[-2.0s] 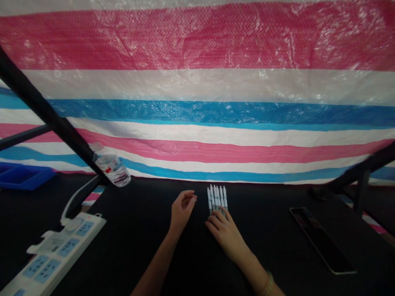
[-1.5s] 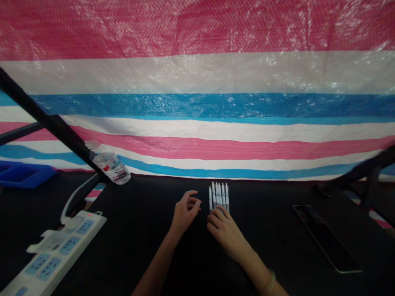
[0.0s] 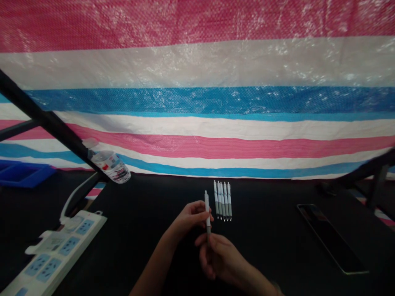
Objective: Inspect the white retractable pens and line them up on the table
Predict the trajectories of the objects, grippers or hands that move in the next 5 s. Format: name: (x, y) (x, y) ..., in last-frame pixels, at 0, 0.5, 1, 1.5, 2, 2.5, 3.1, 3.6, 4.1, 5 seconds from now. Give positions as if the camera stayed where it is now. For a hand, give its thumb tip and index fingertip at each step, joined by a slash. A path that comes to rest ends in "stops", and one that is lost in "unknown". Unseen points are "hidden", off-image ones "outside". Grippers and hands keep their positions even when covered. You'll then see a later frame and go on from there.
white retractable pen with grey grip: (208, 217) (206, 219) (206, 218) (206, 217) (205, 217) (196, 212) (204, 217) (207, 215) stops
left hand: (211, 213)/(211, 213) (208, 207)/(207, 207) (207, 205)/(209, 202) (207, 204)/(208, 201) (205, 201)/(207, 199) (193, 193)/(194, 190) (206, 201)/(206, 199) stops
right hand: (209, 233)/(198, 241) (207, 234)/(201, 245) (209, 234)/(206, 238) (209, 235)/(206, 239) (208, 238)/(207, 243) (203, 255)/(208, 250) (205, 242)/(212, 243) (212, 227)/(205, 236) (210, 231)/(210, 238) (212, 228)/(211, 244)

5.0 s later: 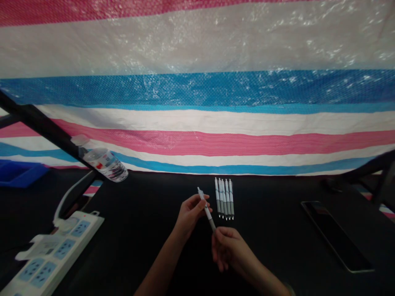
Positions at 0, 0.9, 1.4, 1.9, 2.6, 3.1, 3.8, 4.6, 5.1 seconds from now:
white retractable pen with grey grip: (208, 213) (208, 217) (207, 216) (205, 209) (210, 201) stops
white retractable pen with grey grip: (218, 197) (218, 197) (218, 197) (218, 197) (218, 197) (218, 198) (208, 215) stops
left hand: (208, 201)/(208, 198) (210, 204)/(205, 192) (210, 203)/(204, 192) (206, 195)/(201, 184) (207, 190)/(210, 184) (209, 208)/(208, 199) (206, 198)/(209, 198) (211, 208)/(210, 208) (210, 205)/(211, 202)
right hand: (214, 228)/(212, 244) (213, 229)/(210, 238) (212, 232)/(208, 237) (224, 226)/(214, 221) (215, 223)/(213, 223) (216, 224)/(213, 224) (217, 247)/(206, 247) (213, 232)/(209, 247) (213, 230)/(204, 239)

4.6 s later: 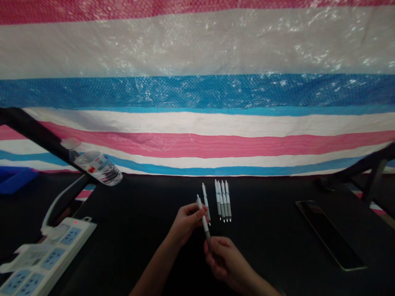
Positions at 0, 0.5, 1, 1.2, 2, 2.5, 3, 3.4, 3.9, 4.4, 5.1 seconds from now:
white retractable pen with grey grip: (204, 221) (204, 220) (203, 220) (203, 220) (204, 221) (194, 216) (205, 224) (203, 222) (201, 217) stops
left hand: (207, 210)/(207, 210) (206, 207)/(207, 204) (205, 206)/(207, 201) (206, 206)/(207, 201) (206, 206)/(208, 202) (189, 195)/(190, 191) (208, 210)/(206, 210) (206, 210)/(205, 210) (202, 205)/(202, 204) stops
right hand: (209, 236)/(206, 251) (209, 233)/(200, 243) (208, 239)/(204, 239) (207, 243)/(205, 242) (204, 248)/(206, 250) (201, 266)/(206, 257) (201, 253)/(208, 250) (206, 240)/(207, 249) (208, 235)/(203, 247) (206, 237)/(208, 245) (210, 234)/(210, 252)

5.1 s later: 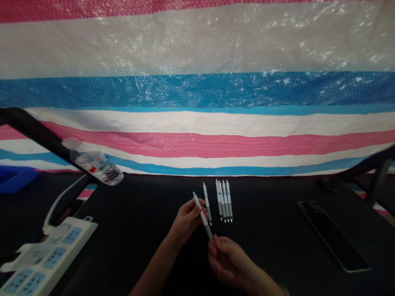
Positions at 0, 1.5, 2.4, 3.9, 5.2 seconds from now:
white retractable pen with grey grip: (203, 217) (202, 216) (204, 212) (206, 200) (206, 200)
white retractable pen with grey grip: (218, 200) (218, 200) (218, 200) (220, 203) (205, 221)
left hand: (202, 206)/(204, 204) (204, 204)/(196, 194) (208, 219)/(210, 203) (210, 222)/(214, 203) (202, 206)/(205, 203)
right hand: (211, 234)/(211, 253) (212, 228)/(209, 242) (213, 228)/(213, 243) (220, 226)/(215, 225) (211, 237)/(201, 252)

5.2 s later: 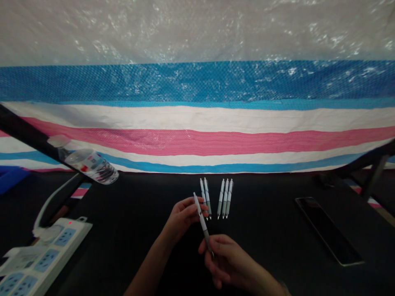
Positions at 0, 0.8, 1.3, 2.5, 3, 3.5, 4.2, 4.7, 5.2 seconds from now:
white retractable pen with grey grip: (202, 220) (202, 215) (202, 215) (190, 210) (192, 211) (200, 220) (200, 217) stops
left hand: (200, 205)/(203, 201) (198, 202)/(201, 197) (199, 201)/(202, 197) (179, 191)/(180, 186) (181, 192)/(182, 187) (199, 206)/(198, 205) (196, 204)/(197, 201) stops
right hand: (209, 236)/(199, 251) (209, 233)/(203, 237) (209, 231)/(204, 236) (204, 250)/(209, 248) (204, 250)/(209, 247) (204, 247)/(210, 245) (208, 235)/(208, 242) (211, 230)/(204, 243) (205, 236)/(209, 242)

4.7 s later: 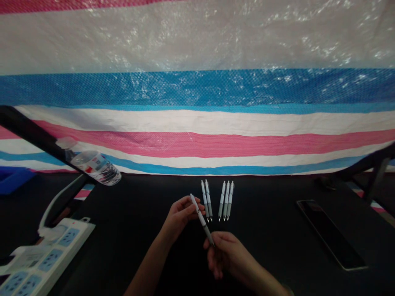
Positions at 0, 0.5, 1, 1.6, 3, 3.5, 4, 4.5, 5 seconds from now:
white retractable pen with grey grip: (202, 219) (202, 218) (203, 217) (200, 216) (200, 215) (200, 216) (197, 208) (203, 200) (203, 199)
left hand: (198, 205)/(199, 202) (198, 205)/(199, 202) (198, 206)/(199, 202) (198, 202)/(196, 191) (198, 203)/(195, 193) (197, 202)/(194, 192) (196, 201)/(187, 185) (201, 206)/(197, 190) (195, 204)/(193, 194)
right hand: (212, 231)/(205, 244) (206, 237)/(210, 244) (207, 236)/(213, 251) (214, 227)/(210, 243) (211, 229)/(209, 242) (211, 229)/(209, 242) (209, 232)/(207, 245) (220, 228)/(212, 225) (218, 227)/(214, 223)

